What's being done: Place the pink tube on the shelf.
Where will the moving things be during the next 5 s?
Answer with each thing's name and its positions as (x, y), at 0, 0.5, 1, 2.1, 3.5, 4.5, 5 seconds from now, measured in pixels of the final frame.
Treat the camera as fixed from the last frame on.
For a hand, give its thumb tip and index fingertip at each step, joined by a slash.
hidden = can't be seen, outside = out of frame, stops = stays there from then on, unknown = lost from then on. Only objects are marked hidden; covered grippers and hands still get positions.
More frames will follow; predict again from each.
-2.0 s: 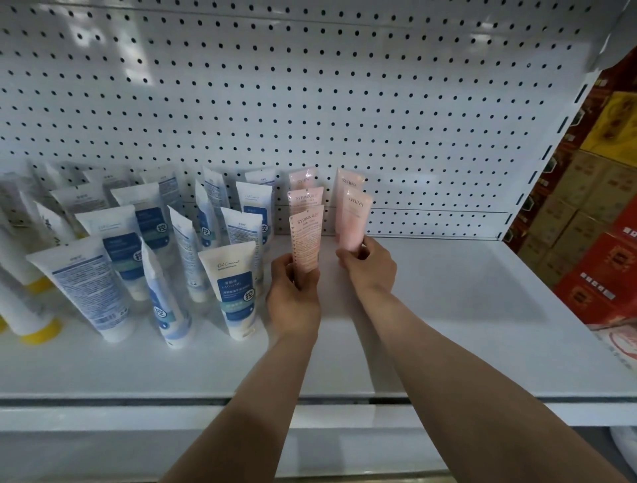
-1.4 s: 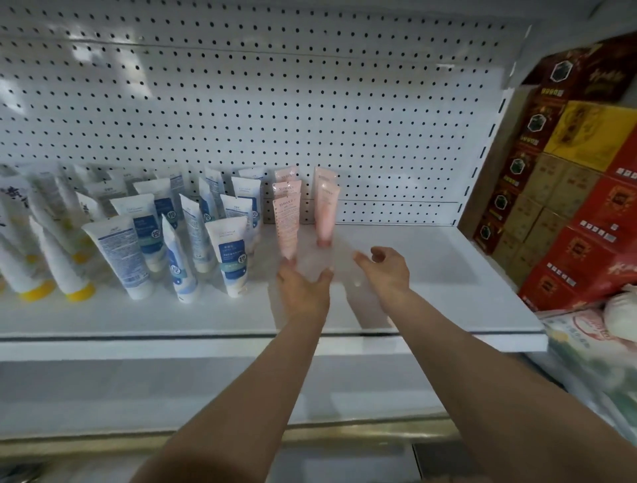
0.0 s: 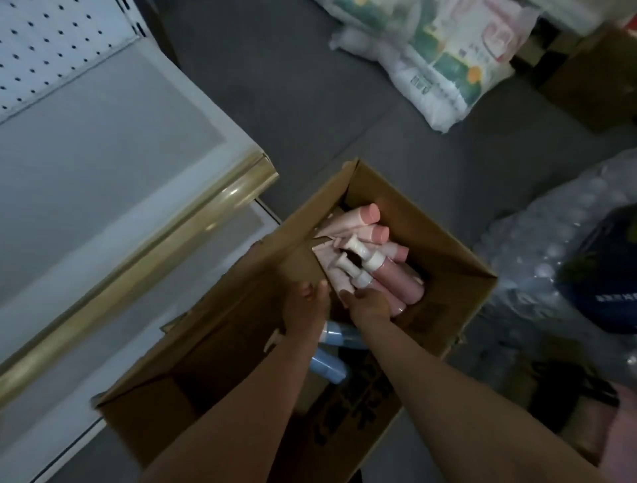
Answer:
pink tube: (332, 268) (324, 277) (350, 292) (400, 299) hidden hidden hidden
pink tube: (349, 220) (349, 220) (349, 220) (321, 263) hidden hidden hidden
left hand: (322, 282)/(324, 301) (297, 274)/(291, 279) (326, 232)/(331, 240) (337, 280)/(327, 279) unknown
right hand: (347, 288)/(352, 297) (309, 299)/(316, 312) (331, 327)/(333, 321) (374, 324)/(374, 316) unknown

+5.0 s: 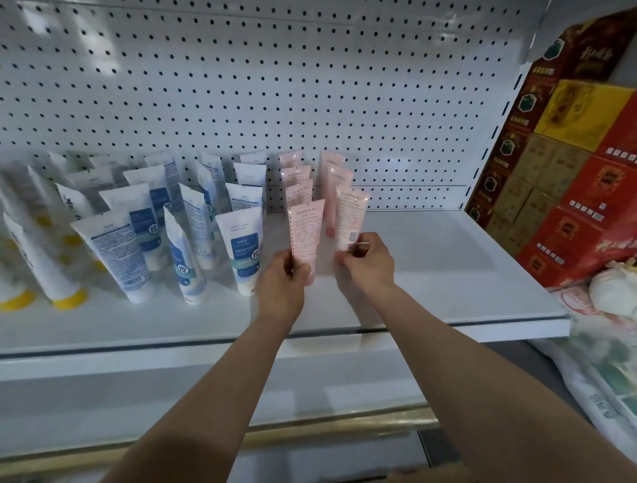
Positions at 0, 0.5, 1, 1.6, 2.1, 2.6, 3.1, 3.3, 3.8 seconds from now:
pink tube: (305, 239) (306, 240) (305, 243) (305, 248) (304, 247) (303, 253) stops
left hand: (305, 266)/(300, 253) (301, 267)/(299, 253) (301, 268)/(301, 253) (301, 272)/(300, 256) (310, 275)/(300, 256) (408, 327)/(377, 310) (549, 475)/(524, 463) outside outside
right hand: (338, 252)/(353, 241) (340, 251)/(352, 240) (340, 250)/(352, 240) (337, 251)/(350, 242) (342, 256)/(367, 244) (449, 316)/(449, 302) (592, 480)/(584, 477) outside outside

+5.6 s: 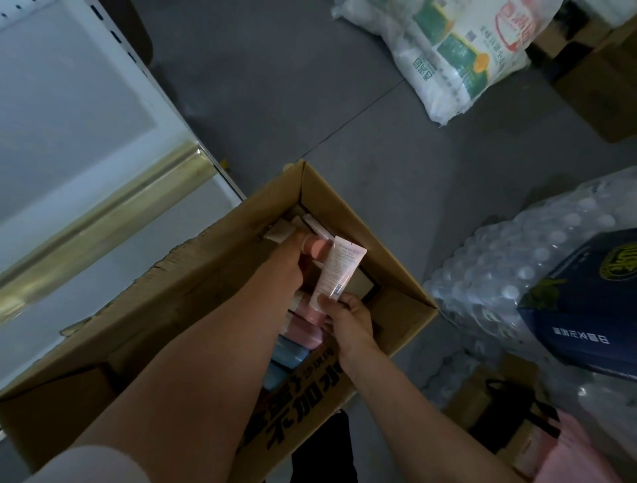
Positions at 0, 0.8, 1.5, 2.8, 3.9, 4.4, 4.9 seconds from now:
pink tube: (336, 273) (177, 242) hidden hidden hidden hidden hidden
pink tube: (301, 240) (79, 220) hidden hidden hidden hidden hidden
left hand: (318, 231)/(324, 244) (129, 259)/(126, 242) unknown
right hand: (316, 298)/(325, 290) (170, 297)/(188, 270) unknown

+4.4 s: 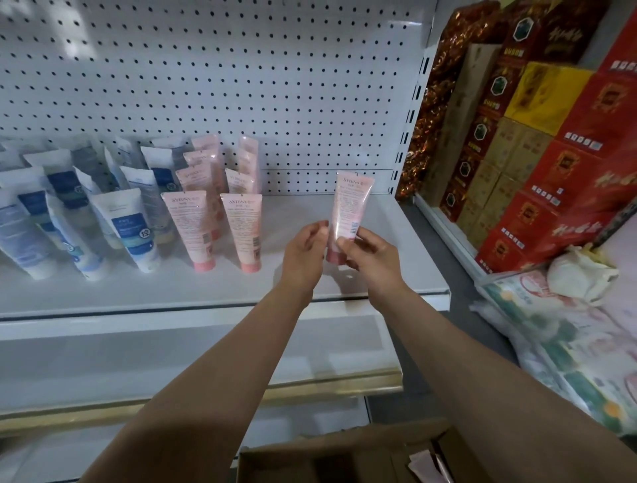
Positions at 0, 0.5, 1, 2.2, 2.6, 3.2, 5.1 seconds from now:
pink tube: (347, 215) (351, 209) (338, 193) (301, 169) (294, 169) (288, 171) (288, 171)
left hand: (324, 229)/(330, 224) (313, 231)/(317, 229) (315, 206)/(318, 202) (283, 206)/(288, 203) (284, 207)/(291, 202) (299, 200)/(304, 204) outside
right hand: (340, 241)/(343, 225) (342, 234)/(345, 218) (327, 214)/(331, 202) (297, 188)/(299, 177) (288, 186)/(291, 177) (321, 186)/(329, 184) outside

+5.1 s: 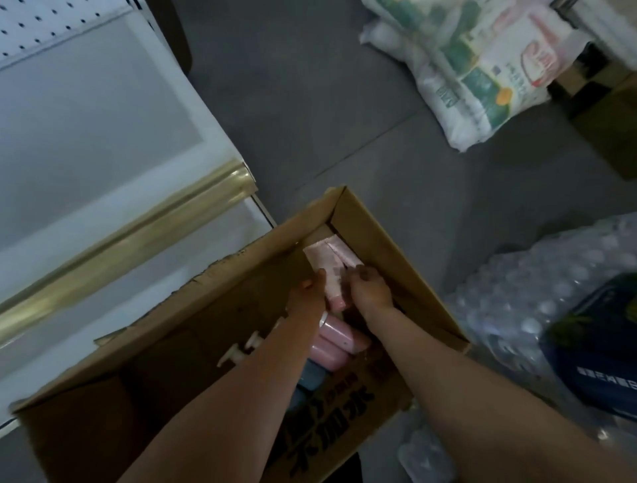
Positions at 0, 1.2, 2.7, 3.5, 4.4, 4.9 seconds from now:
pink tube: (345, 255) (305, 305) hidden hidden hidden hidden
pink tube: (327, 272) (230, 255) hidden hidden hidden hidden
left hand: (321, 277)/(318, 287) (271, 294)/(261, 272) unknown
right hand: (350, 265)/(354, 268) (300, 301)/(294, 283) unknown

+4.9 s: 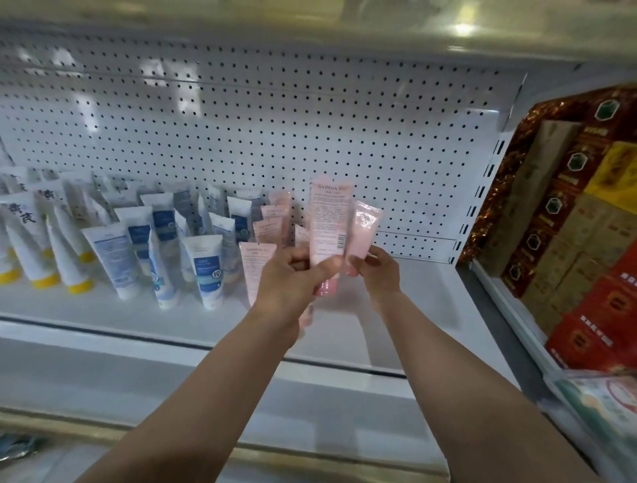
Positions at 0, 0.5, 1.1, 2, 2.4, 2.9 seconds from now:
pink tube: (328, 233) (306, 234) (320, 235) (381, 285) (376, 270) (354, 260)
left hand: (341, 260)/(330, 254) (316, 260)/(305, 253) (330, 264)/(317, 257) (387, 314)/(375, 303) (352, 300)/(353, 292) (342, 302)/(344, 291)
right hand: (348, 262)/(355, 253) (349, 263)/(354, 257) (343, 263)/(365, 256) (386, 301)/(380, 294) (373, 283)/(375, 276) (354, 272)/(356, 265)

